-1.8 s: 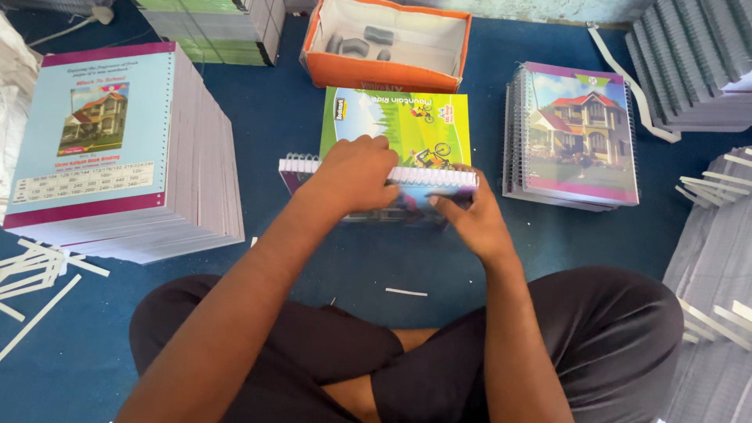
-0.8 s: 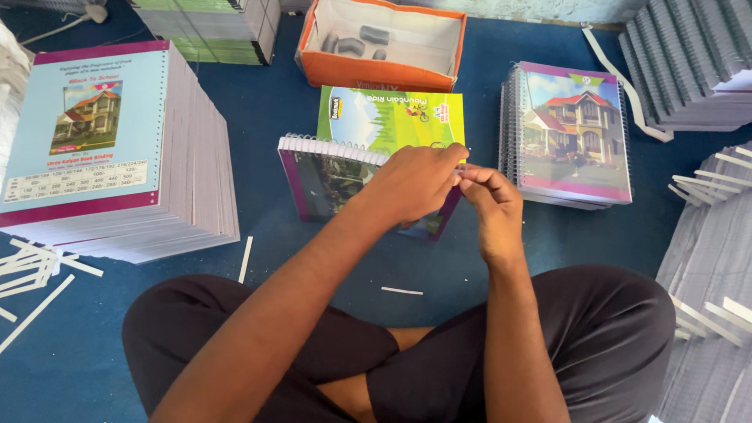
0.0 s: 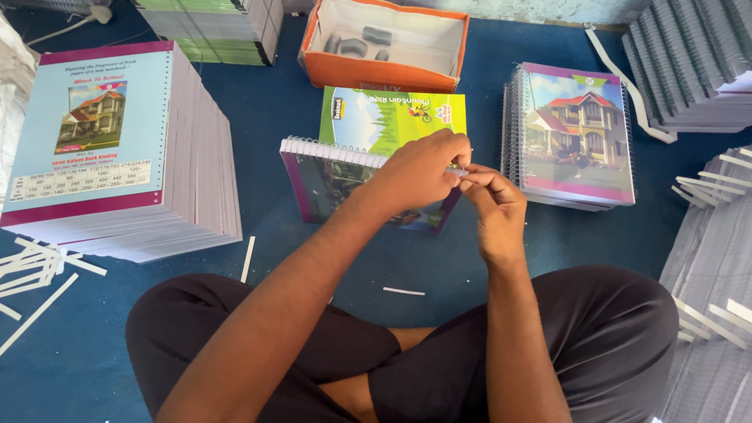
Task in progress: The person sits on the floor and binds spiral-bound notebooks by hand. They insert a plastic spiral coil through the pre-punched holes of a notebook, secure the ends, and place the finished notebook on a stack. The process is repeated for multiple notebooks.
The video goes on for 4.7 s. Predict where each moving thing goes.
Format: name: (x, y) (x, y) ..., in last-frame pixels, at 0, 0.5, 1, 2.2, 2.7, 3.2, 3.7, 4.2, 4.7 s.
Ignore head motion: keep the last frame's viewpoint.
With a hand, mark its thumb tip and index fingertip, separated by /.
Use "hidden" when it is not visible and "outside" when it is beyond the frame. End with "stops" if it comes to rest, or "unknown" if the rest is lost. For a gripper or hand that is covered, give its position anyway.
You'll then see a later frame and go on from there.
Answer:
spiral-bound notebook with house cover: (369, 184) (369, 186) (367, 186) (369, 189) (380, 182) (375, 185) (385, 186) (382, 186) (377, 189)
left hand: (454, 176)/(459, 165) (459, 175)/(453, 172) (457, 185)/(458, 175) (464, 181)/(460, 167) (388, 179)/(394, 132) (316, 168)/(305, 140) (321, 182)/(311, 156) (324, 189)/(317, 170) (325, 192)/(316, 169)
right hand: (467, 183)/(462, 177) (469, 176)/(465, 175) (478, 172)/(470, 170) (471, 170)/(469, 167) (446, 184)/(457, 162) (435, 182)/(450, 162) (445, 201)/(446, 179) (466, 179)/(491, 132) (384, 196)/(373, 167)

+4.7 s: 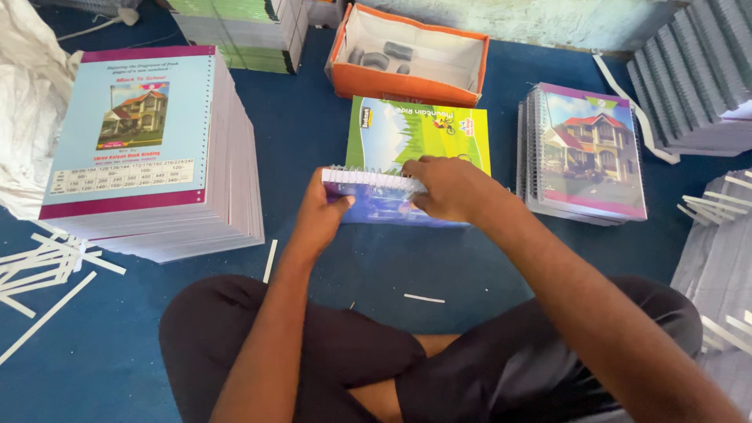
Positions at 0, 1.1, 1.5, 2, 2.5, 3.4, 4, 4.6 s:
spiral-bound notebook with house cover: (405, 197) (642, 121) (631, 125) (597, 137) (591, 140) (593, 140) stops
left hand: (353, 198)/(345, 175) (568, 143)/(570, 128) (582, 140)/(582, 131) (561, 141)/(561, 140) (560, 142)/(553, 141) (545, 154)/(534, 135) (380, 188)/(376, 170) (354, 195)/(336, 161)
right hand: (415, 205)/(405, 176) (694, 117)/(692, 107) (669, 133)/(678, 120) (635, 141)/(655, 126) (621, 147)/(646, 134) (616, 119)/(637, 100) (480, 176)/(484, 154) (457, 178)/(490, 151)

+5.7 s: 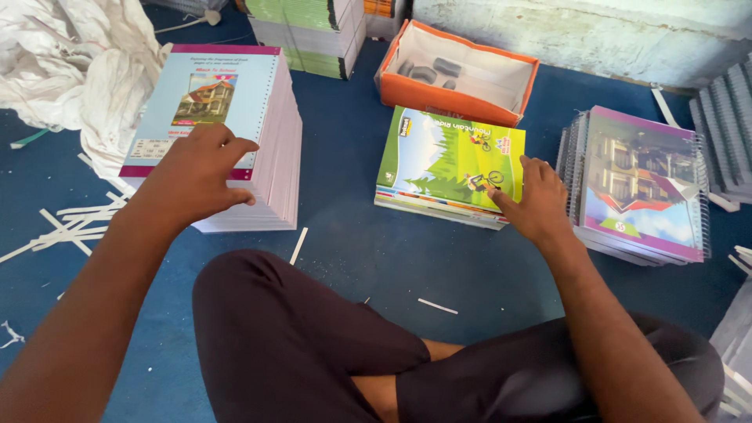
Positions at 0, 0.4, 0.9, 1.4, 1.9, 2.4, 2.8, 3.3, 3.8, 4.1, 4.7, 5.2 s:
unbound punched notebook with house cover and light blue back: (206, 110) (205, 110) (206, 111) (209, 103) (245, 120) (299, 151) (355, 132) (467, 199) (473, 168) (453, 183) (453, 198) (453, 191)
left hand: (253, 202)/(255, 148) (245, 188)/(250, 142) (238, 185)/(245, 142) (230, 172)/(228, 153) (305, 162)/(299, 149) (358, 189)/(349, 183) (388, 195)/(369, 181) (319, 145)/(407, 188) (404, 152)/(414, 153) (398, 174)/(404, 167) (401, 188)/(404, 181) (405, 182)/(403, 167)
right hand: (493, 195)/(525, 159) (492, 195)/(525, 158) (493, 200)/(523, 161) (499, 185)/(518, 151) (405, 152)/(408, 141) (334, 143)/(328, 153) (390, 141)/(384, 131) (486, 190)/(477, 160) (536, 185)/(500, 147) (505, 226)/(473, 181) (484, 244)/(455, 204) (512, 195)/(536, 166)

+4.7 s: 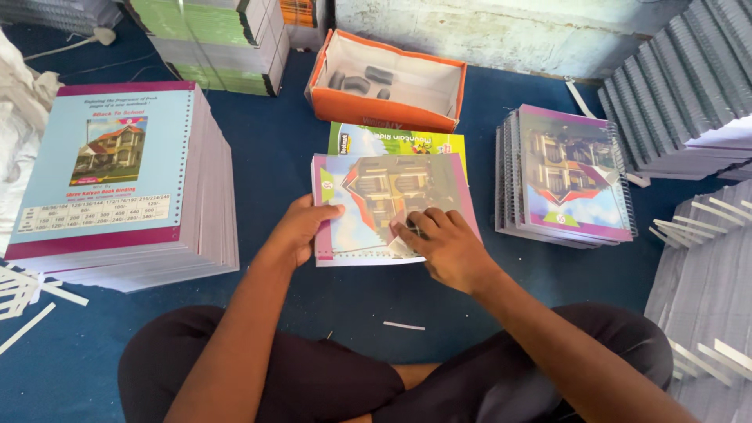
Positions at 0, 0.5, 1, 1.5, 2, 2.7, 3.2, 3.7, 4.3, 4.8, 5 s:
unbound punched notebook with house cover and light blue back: (395, 208) (394, 200) (417, 175) (414, 154) (411, 163) (408, 149) (408, 180) (407, 183) (408, 184) (431, 186) (411, 191)
left hand: (339, 210)/(341, 200) (341, 205)/(337, 188) (350, 184)/(349, 160) (344, 169)/(337, 142) (341, 171)/(328, 145) (342, 158)/(338, 147) (353, 181)/(349, 181) (354, 184)/(331, 178) (366, 191)/(354, 185) (359, 168)/(351, 148) (354, 175)/(346, 157)
right hand: (428, 258)/(393, 223) (448, 204)/(468, 173) (484, 183)/(478, 172) (465, 175)/(466, 162) (475, 186)/(471, 163) (471, 169)/(472, 144) (463, 191)/(460, 181) (458, 197)/(475, 159) (463, 196)/(463, 181) (466, 135)/(467, 135) (446, 104)/(445, 105)

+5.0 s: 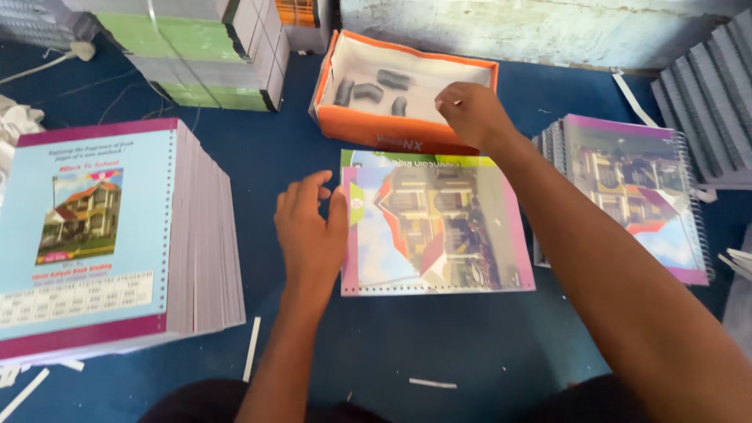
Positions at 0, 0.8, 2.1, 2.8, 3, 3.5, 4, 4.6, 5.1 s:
gray translucent plastic spiral coil: (398, 107) (424, 115) (379, 317) (360, 351) (351, 360) (385, 335) (504, 252) (522, 276) (488, 293)
left hand: (341, 193)/(331, 173) (362, 216)/(351, 196) (403, 267)/(396, 239) (360, 255)/(359, 240) (360, 258)/(367, 257) (349, 232)/(361, 228) (193, 188)/(209, 195) (351, 208)/(357, 212) (409, 245)/(411, 234)
right hand: (440, 103)/(440, 103) (450, 104)/(438, 106) (413, 265)/(408, 256) (479, 212)/(475, 221) (491, 211)/(494, 227) (474, 209)/(476, 223) (636, 177)/(634, 193) (555, 174)/(553, 187) (473, 201)/(483, 192)

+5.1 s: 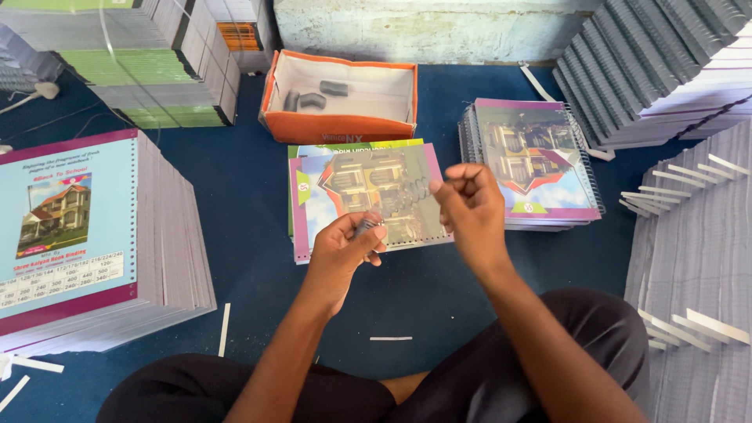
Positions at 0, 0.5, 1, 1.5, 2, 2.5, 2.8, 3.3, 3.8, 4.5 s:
gray translucent plastic spiral coil: (394, 207) (381, 225) (413, 205) (406, 213) (402, 207) (390, 186) (386, 173) (403, 192) (406, 200) (390, 216)
left hand: (381, 231)/(384, 222) (389, 235)/(394, 224) (373, 230)/(369, 223) (359, 237)/(369, 242) (345, 229)/(360, 230) (260, 192)/(269, 203) (186, 193)/(199, 200) (336, 210)/(343, 210) (387, 234)/(389, 220) (391, 234)/(374, 211)
right hand: (434, 184)/(443, 177) (398, 220)/(390, 215) (456, 175)/(449, 188) (463, 174)/(459, 182) (457, 176)/(452, 185) (513, 160)/(506, 163) (590, 149)/(586, 154) (470, 167)/(464, 171) (425, 193)/(435, 175) (399, 218)/(398, 221)

